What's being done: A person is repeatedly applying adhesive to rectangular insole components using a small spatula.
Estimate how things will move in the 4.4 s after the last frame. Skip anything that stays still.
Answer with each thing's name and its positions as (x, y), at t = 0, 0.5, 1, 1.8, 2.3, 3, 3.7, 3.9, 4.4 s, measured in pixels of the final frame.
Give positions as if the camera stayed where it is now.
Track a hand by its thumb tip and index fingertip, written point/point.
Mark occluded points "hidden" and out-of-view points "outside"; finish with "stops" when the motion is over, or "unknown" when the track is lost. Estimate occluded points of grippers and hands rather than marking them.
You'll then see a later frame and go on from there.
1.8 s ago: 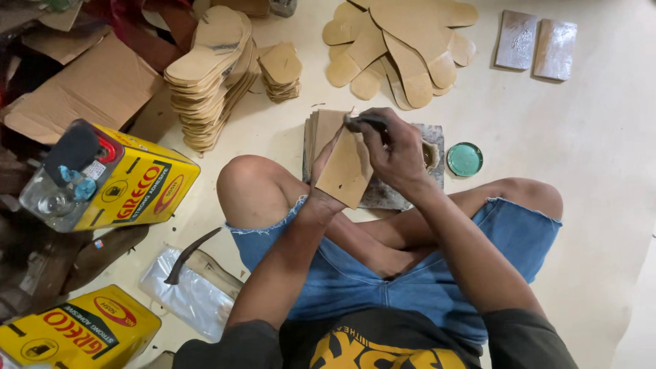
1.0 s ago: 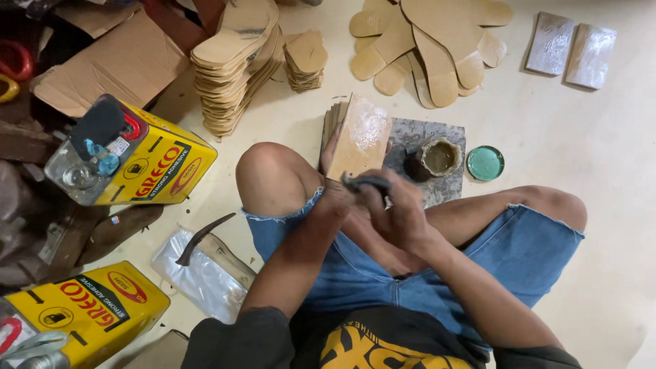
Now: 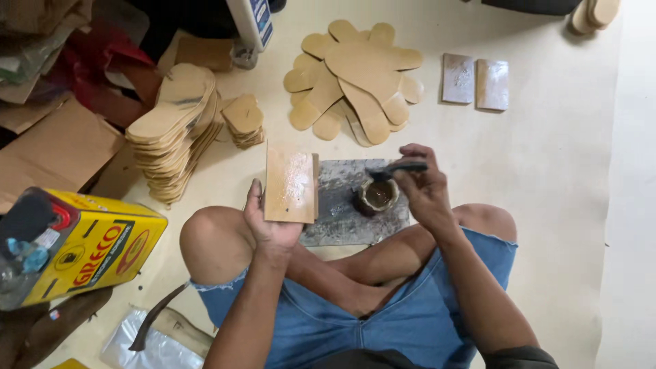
small black spatula: (400, 168) (457, 144) (492, 140) (458, 143) (445, 152) (402, 184) (409, 170) (410, 186) (341, 192)
tan rectangular insole piece: (290, 182) (338, 153) (434, 128) stops
tan rectangular insole piece: (296, 180) (296, 180) (296, 180) (296, 180) (299, 183) (231, 213) (295, 174) (315, 189) (327, 198)
left hand: (258, 179)/(281, 163) (302, 147)/(325, 137) (426, 110)/(432, 123) (329, 159)/(313, 138) (316, 202)/(291, 163) (176, 211)/(213, 208) (256, 164)/(293, 167) (278, 173)/(314, 171) (277, 178)/(330, 172)
right hand: (399, 171)/(395, 167) (456, 143)/(452, 150) (493, 143)/(485, 144) (460, 141)/(460, 138) (442, 163)/(448, 147) (397, 185)/(399, 177) (399, 177)/(400, 178) (405, 191)/(407, 189) (335, 199)/(338, 191)

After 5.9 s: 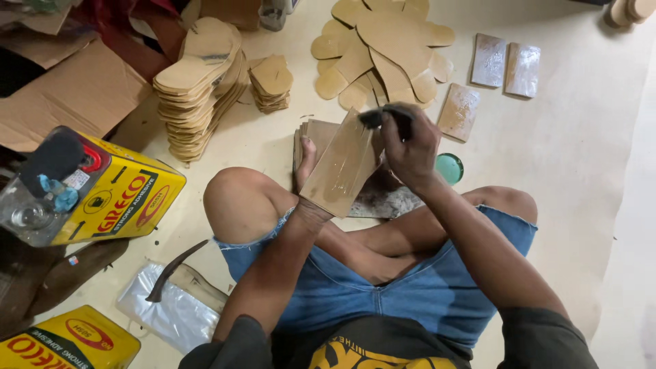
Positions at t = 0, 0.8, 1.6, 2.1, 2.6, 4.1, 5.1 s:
small black spatula: (383, 120) (354, 195) (419, 106) (384, 118) (379, 134) (367, 153) (388, 176)
tan rectangular insole piece: (341, 164) (331, 153) (332, 152) (336, 157) stops
left hand: (305, 138)/(345, 132) (291, 135)/(329, 122) (290, 138)/(327, 125) (296, 136)/(337, 123) (295, 140)/(339, 127) (294, 139)/(339, 129) (289, 133)/(344, 129)
right hand: (383, 116)/(386, 111) (349, 186)/(349, 177) (410, 108)/(403, 116) (382, 118)/(378, 121) (381, 127)/(380, 123) (366, 153)/(360, 151) (382, 172)/(380, 167)

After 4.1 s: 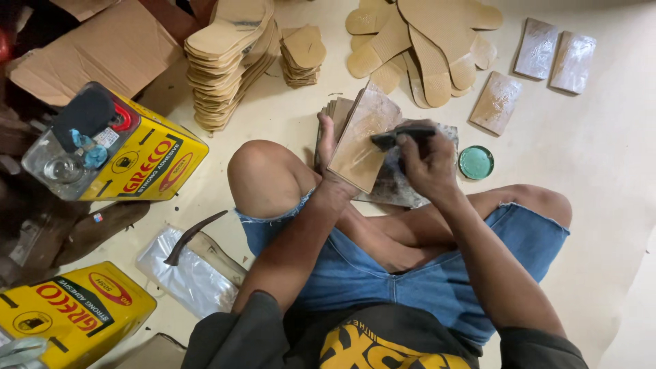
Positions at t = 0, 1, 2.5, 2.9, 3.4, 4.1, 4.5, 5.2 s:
small black spatula: (402, 134) (422, 161) (458, 153) (466, 162) (426, 132) (396, 183) (459, 103) (445, 128)
tan rectangular insole piece: (364, 139) (366, 137) (357, 130) (358, 132) (372, 140) (376, 147) stops
left hand: (324, 113)/(373, 106) (319, 106)/(378, 107) (316, 105)/(359, 98) (318, 105)/(359, 97) (338, 113)/(381, 111) (363, 125)/(384, 123) (364, 125)/(390, 131) (361, 128)/(387, 123)
right hand: (401, 134)/(394, 131) (415, 155)/(413, 150) (455, 152)/(457, 153) (460, 159)/(458, 155) (420, 138)/(421, 132) (405, 183)/(397, 159) (446, 107)/(446, 99) (439, 130)/(437, 132)

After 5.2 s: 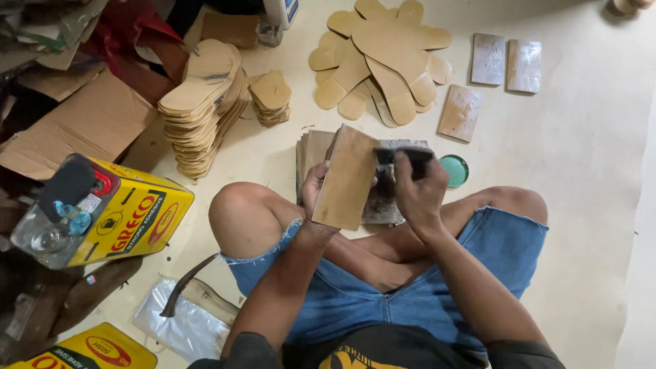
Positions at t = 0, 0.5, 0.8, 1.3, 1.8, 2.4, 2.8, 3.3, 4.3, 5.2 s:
small black spatula: (403, 155) (391, 136) (354, 180) (350, 198) (369, 181) (359, 218) (431, 139) (426, 126) (533, 141) (492, 119)
tan rectangular insole piece: (346, 177) (349, 179) (354, 183) (351, 174) (344, 173) (334, 169) (348, 183) (351, 192) (498, 123) (497, 120)
left hand: (328, 164)/(351, 157) (333, 167)/(351, 152) (313, 157)/(349, 159) (313, 161)/(348, 150) (310, 155)/(345, 146) (309, 152)/(340, 145) (331, 161)/(361, 158) (347, 167)/(362, 171) (508, 95)/(509, 104) (335, 141)/(318, 124)
right hand: (397, 157)/(396, 159) (385, 137)/(382, 133) (350, 174)/(348, 167) (343, 195)/(337, 192) (362, 195)/(354, 187) (360, 219)/(355, 213) (426, 138)/(424, 135) (422, 125)/(423, 119) (540, 141)/(522, 128) (491, 120)/(492, 119)

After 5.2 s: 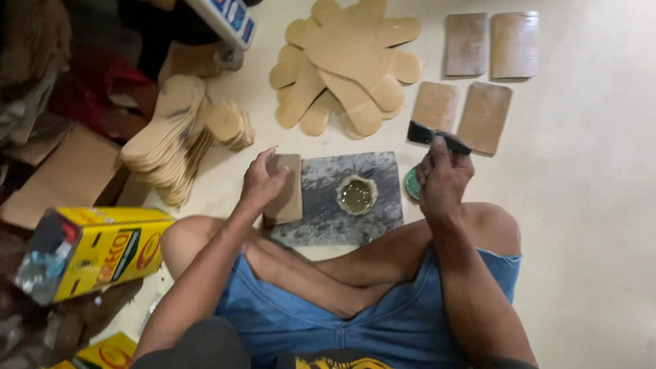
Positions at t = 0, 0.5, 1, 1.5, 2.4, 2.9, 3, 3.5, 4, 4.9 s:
small black spatula: (438, 137) (420, 151) (362, 197) (338, 184) (298, 225) (277, 223) (278, 193) (278, 189) (279, 189) (272, 226)
tan rectangular insole piece: (285, 190) (281, 190) (214, 195) (222, 248) (292, 216) (289, 229) (286, 231) (282, 224) (281, 218) (265, 207)
left hand: (290, 167)/(275, 150) (297, 213)/(259, 172) (165, 209)/(195, 208) (178, 242)/(217, 220) (241, 195)/(294, 191) (244, 203)/(293, 192) (237, 201)/(288, 193) (235, 198)/(283, 192) (233, 198)/(274, 190) (213, 193)/(242, 177)
right hand: (436, 138)/(437, 137) (417, 151)/(416, 154) (359, 196)/(354, 188) (333, 186)/(334, 183) (292, 229)/(291, 221) (274, 220)/(273, 213) (275, 197)/(275, 191) (277, 191)/(277, 185) (277, 189)/(277, 187) (272, 227)/(268, 222)

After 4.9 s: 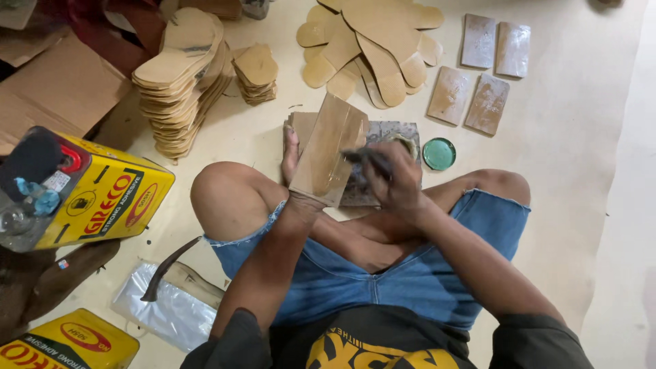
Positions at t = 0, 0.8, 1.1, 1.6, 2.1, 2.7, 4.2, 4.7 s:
small black spatula: (367, 157) (407, 110) (384, 141) (352, 147) (369, 137) (353, 165) (370, 165) (353, 173)
left hand: (286, 125)/(318, 112) (301, 132)/(328, 119) (299, 124)/(332, 116) (322, 131)/(346, 127) (321, 132)/(343, 127) (297, 131)/(346, 125) (288, 125)/(333, 119) (283, 134)/(316, 118)
right hand: (364, 159)/(364, 152) (400, 111)/(395, 117) (378, 141)/(378, 142) (340, 151)/(339, 144) (362, 146)/(360, 142) (350, 167)/(347, 161) (364, 172)/(358, 166) (352, 171)/(349, 168)

